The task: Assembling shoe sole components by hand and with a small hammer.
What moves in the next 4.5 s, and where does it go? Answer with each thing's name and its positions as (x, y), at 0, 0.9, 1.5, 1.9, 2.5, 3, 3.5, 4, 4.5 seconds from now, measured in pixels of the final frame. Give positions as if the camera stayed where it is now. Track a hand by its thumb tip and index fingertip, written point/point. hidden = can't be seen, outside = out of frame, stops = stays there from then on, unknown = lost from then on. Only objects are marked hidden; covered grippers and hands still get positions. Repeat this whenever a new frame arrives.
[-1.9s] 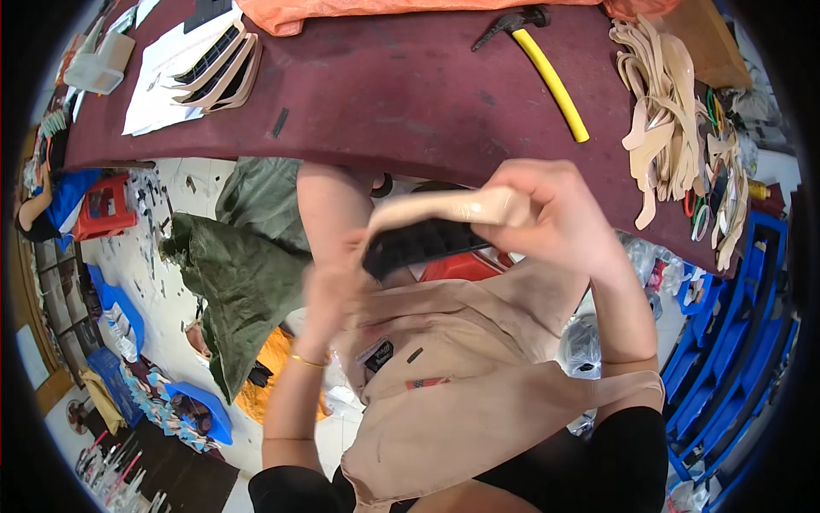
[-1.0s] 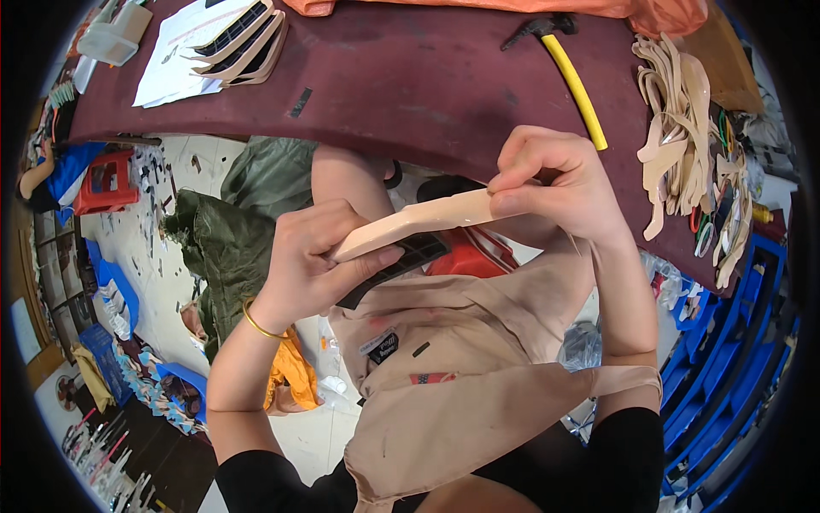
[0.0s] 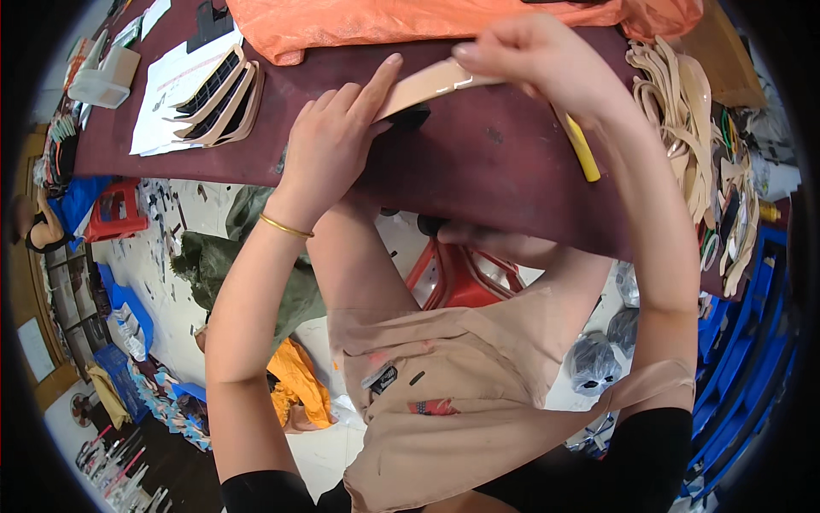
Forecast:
black plastic sole piece: (405, 118) (383, 200) (365, 278) (368, 275) (365, 252) (359, 235) (364, 232) (365, 198) (392, 231)
beige leather strip: (433, 81) (433, 117) (378, 224) (364, 219) (338, 192) (317, 174) (325, 165) (329, 124) (411, 133)
left hand: (382, 123)/(398, 64) (377, 137)/(377, 119) (336, 262)/(331, 245) (329, 259)/(327, 241) (316, 234)/(330, 216) (310, 220)/(327, 206) (313, 213)/(343, 203) (314, 189)/(335, 178) (368, 215)/(327, 209)
right hand: (453, 55)/(485, 78) (490, 118)/(496, 122) (480, 231)/(491, 225) (464, 239)/(475, 237) (426, 237)/(433, 237) (440, 242)/(438, 245) (453, 238)/(450, 247) (463, 215)/(455, 241) (466, 217)/(447, 241)

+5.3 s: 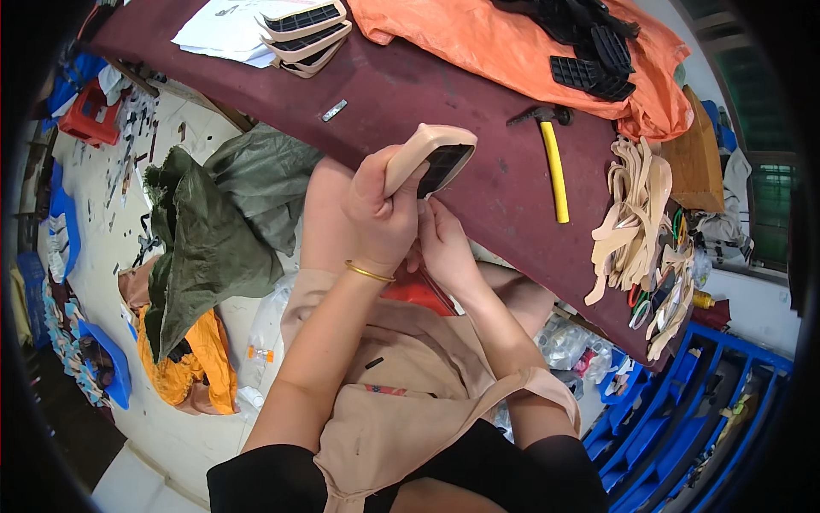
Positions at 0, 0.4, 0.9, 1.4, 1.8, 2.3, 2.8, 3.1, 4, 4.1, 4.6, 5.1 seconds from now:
black plastic sole piece: (439, 167) (437, 185) (450, 218) (457, 239) (454, 257) (458, 251) (453, 254) (446, 263) (467, 245) (484, 234) (471, 148) (456, 150)
beige leather strip: (446, 135) (436, 129) (464, 166) (468, 182) (461, 207) (485, 198) (455, 204) (447, 213) (478, 199) (504, 186) (498, 121) (490, 142)
yellow-handled hammer: (553, 158) (553, 158) (553, 158) (553, 158) (553, 158) (553, 158) (553, 158) (553, 158) (553, 158) (553, 158) (553, 153) (523, 138)
left hand: (421, 164)/(405, 150) (415, 159)/(420, 163) (426, 186)/(439, 192) (437, 196)/(439, 203) (448, 213)/(444, 215) (449, 201)/(463, 198) (448, 217)/(478, 232) (452, 230)/(464, 239) (444, 215)/(463, 239) (434, 242)/(450, 255) (414, 204)/(437, 173) (408, 188)/(426, 174)
right hand: (414, 207)/(408, 223) (466, 202)/(442, 200) (486, 209)/(468, 209) (489, 199)/(485, 189) (478, 208)/(458, 205) (492, 255)/(467, 176) (501, 192)/(464, 196) (476, 216)/(458, 221) (517, 205)/(485, 198) (531, 198)/(501, 193) (533, 151)/(562, 140) (524, 149)/(531, 117)

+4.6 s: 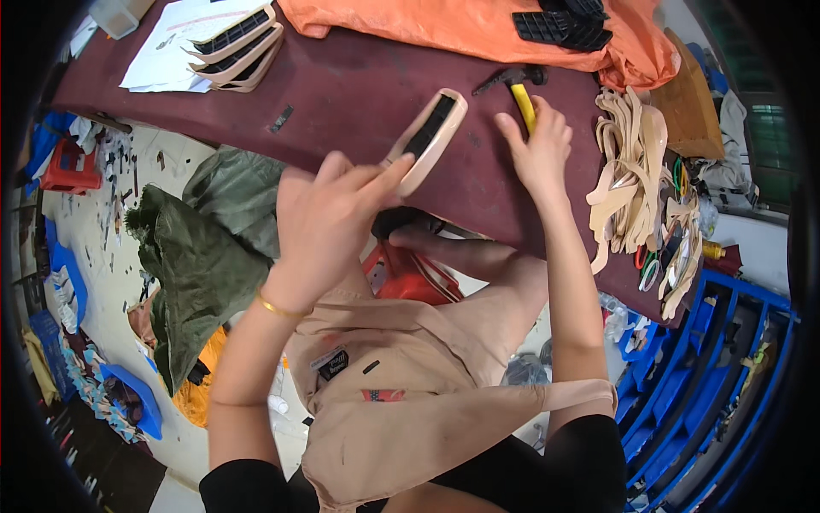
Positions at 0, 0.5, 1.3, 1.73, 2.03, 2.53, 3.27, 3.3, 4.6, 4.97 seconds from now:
black plastic sole piece: (428, 131) (415, 135) (404, 138) (407, 131) (409, 131) (410, 125) (394, 222) (392, 234) (427, 266) (377, 131)
beige leather strip: (452, 95) (451, 119) (434, 152) (447, 125) (450, 120) (425, 75) (418, 190) (395, 277) (438, 317) (417, 155)
yellow-handled hammer: (529, 117) (485, 109) (437, 123) (524, 121) (484, 174) (546, 124) stops
left hand: (376, 203)/(394, 165) (370, 185)/(385, 167) (358, 183)/(373, 168) (355, 174)/(370, 158) (355, 180)/(372, 161) (351, 163)/(369, 158) (380, 206)/(380, 187) (371, 195)/(369, 177) (412, 194)/(400, 212) (341, 120)/(338, 109)
right hand: (506, 118)/(537, 102) (490, 120)/(491, 83) (447, 134)/(440, 101) (510, 146)/(505, 116) (497, 178)/(493, 150) (494, 123)/(447, 112) (434, 196)/(426, 190) (433, 208)/(434, 193) (430, 210)/(410, 221) (472, 274)/(456, 234)

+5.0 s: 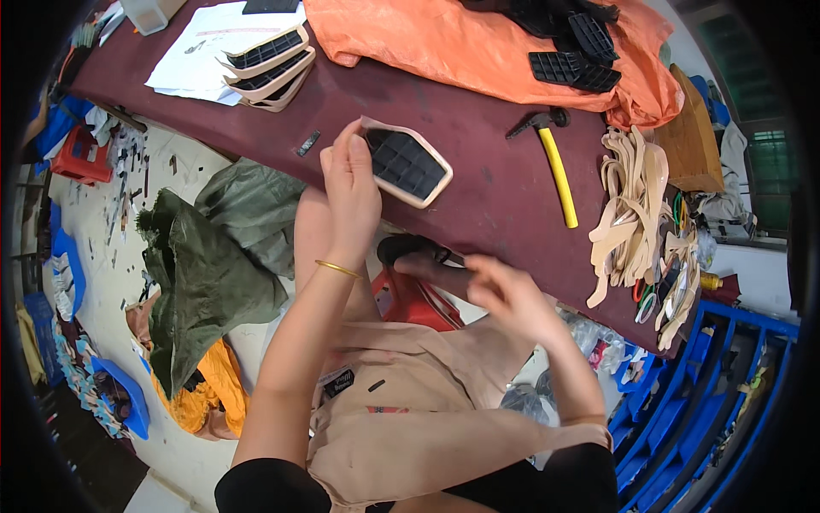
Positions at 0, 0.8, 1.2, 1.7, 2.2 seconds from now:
black plastic sole piece: (402, 163) (430, 162) (420, 154) (429, 172) (430, 177)
beige leather strip: (438, 189) (467, 153) (445, 127) (445, 139) (445, 129)
left hand: (370, 149)/(366, 138) (406, 203)/(411, 175) (430, 204)/(420, 179) (431, 235)/(440, 198) (385, 219)/(384, 207)

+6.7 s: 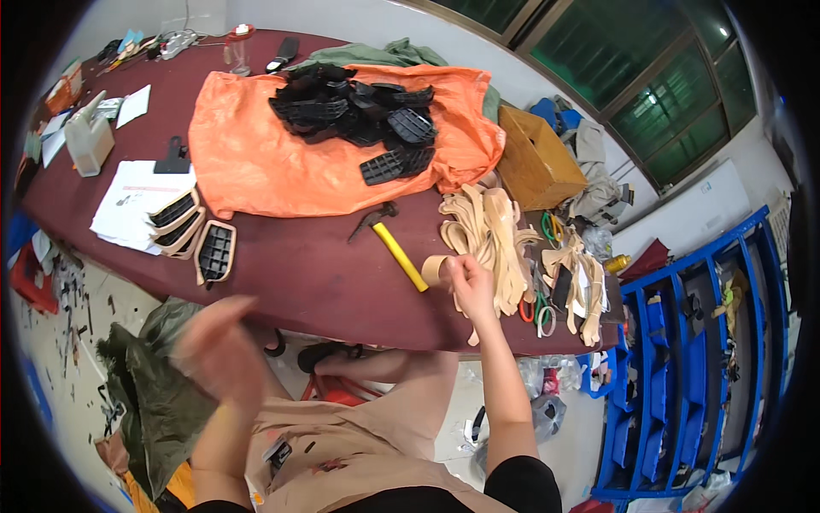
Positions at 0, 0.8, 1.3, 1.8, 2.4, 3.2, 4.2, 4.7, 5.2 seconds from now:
black plastic sole piece: (382, 168) (392, 163) (318, 157) (323, 286) (346, 300) (340, 290) (364, 325) (350, 363) (340, 357)
beige leather strip: (434, 271) (416, 354) (486, 306) (301, 370) (348, 354) (348, 335) (378, 393) (400, 395) (390, 340)
left hand: (261, 353)/(245, 328) (385, 178)/(377, 168) (307, 149)/(322, 149) (323, 289)/(329, 281) (330, 296)/(341, 283) (304, 281)/(345, 270) (363, 311)/(374, 299) (363, 335)/(349, 310) (350, 322)/(344, 315)
right hand: (449, 260)/(445, 266) (398, 356)/(380, 355) (515, 291)/(501, 288) (305, 370)/(306, 348) (380, 346)/(390, 340) (402, 308)/(391, 306) (413, 355)/(413, 340) (390, 376)/(382, 373) (394, 313)/(382, 310)

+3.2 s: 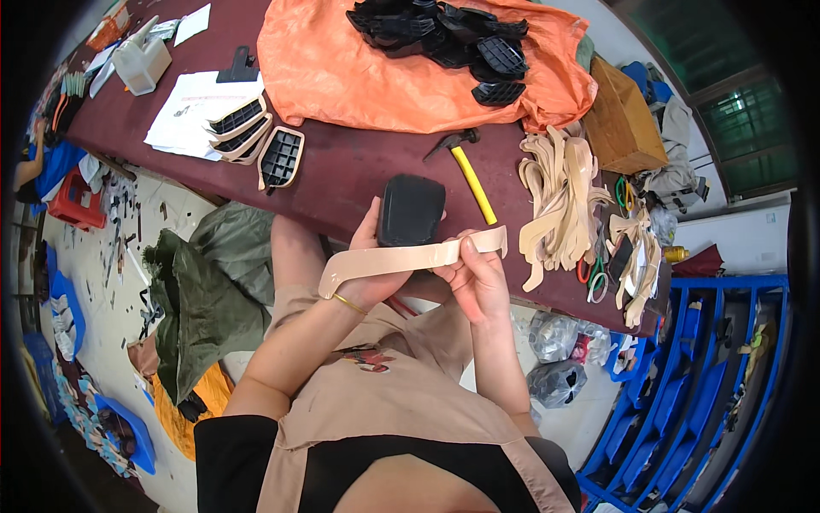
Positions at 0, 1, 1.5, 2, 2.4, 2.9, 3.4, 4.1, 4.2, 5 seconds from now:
black plastic sole piece: (411, 212) (430, 252) (408, 290) (400, 283) (402, 284) (400, 288) (397, 299) (399, 294) (396, 296) (395, 282)
beige leather strip: (410, 258) (429, 325) (449, 331) (452, 272) (447, 286) (447, 296) (447, 293) (451, 298) (464, 300) (452, 288)
left hand: (373, 196)/(418, 191) (430, 236)/(443, 225) (425, 261)/(416, 233) (415, 246)/(410, 237) (410, 247)/(410, 234) (412, 253)/(412, 242) (414, 265)/(418, 240) (416, 252)/(413, 247) (415, 256)/(412, 250) (396, 239)/(393, 232)
right hand: (470, 240)/(458, 237) (472, 293)/(475, 278) (444, 310)/(437, 305) (462, 245)/(450, 239) (444, 239)/(435, 244) (437, 246)/(428, 250) (429, 268)/(427, 257) (429, 256)/(422, 251) (432, 255)/(428, 247) (433, 252)/(429, 257)

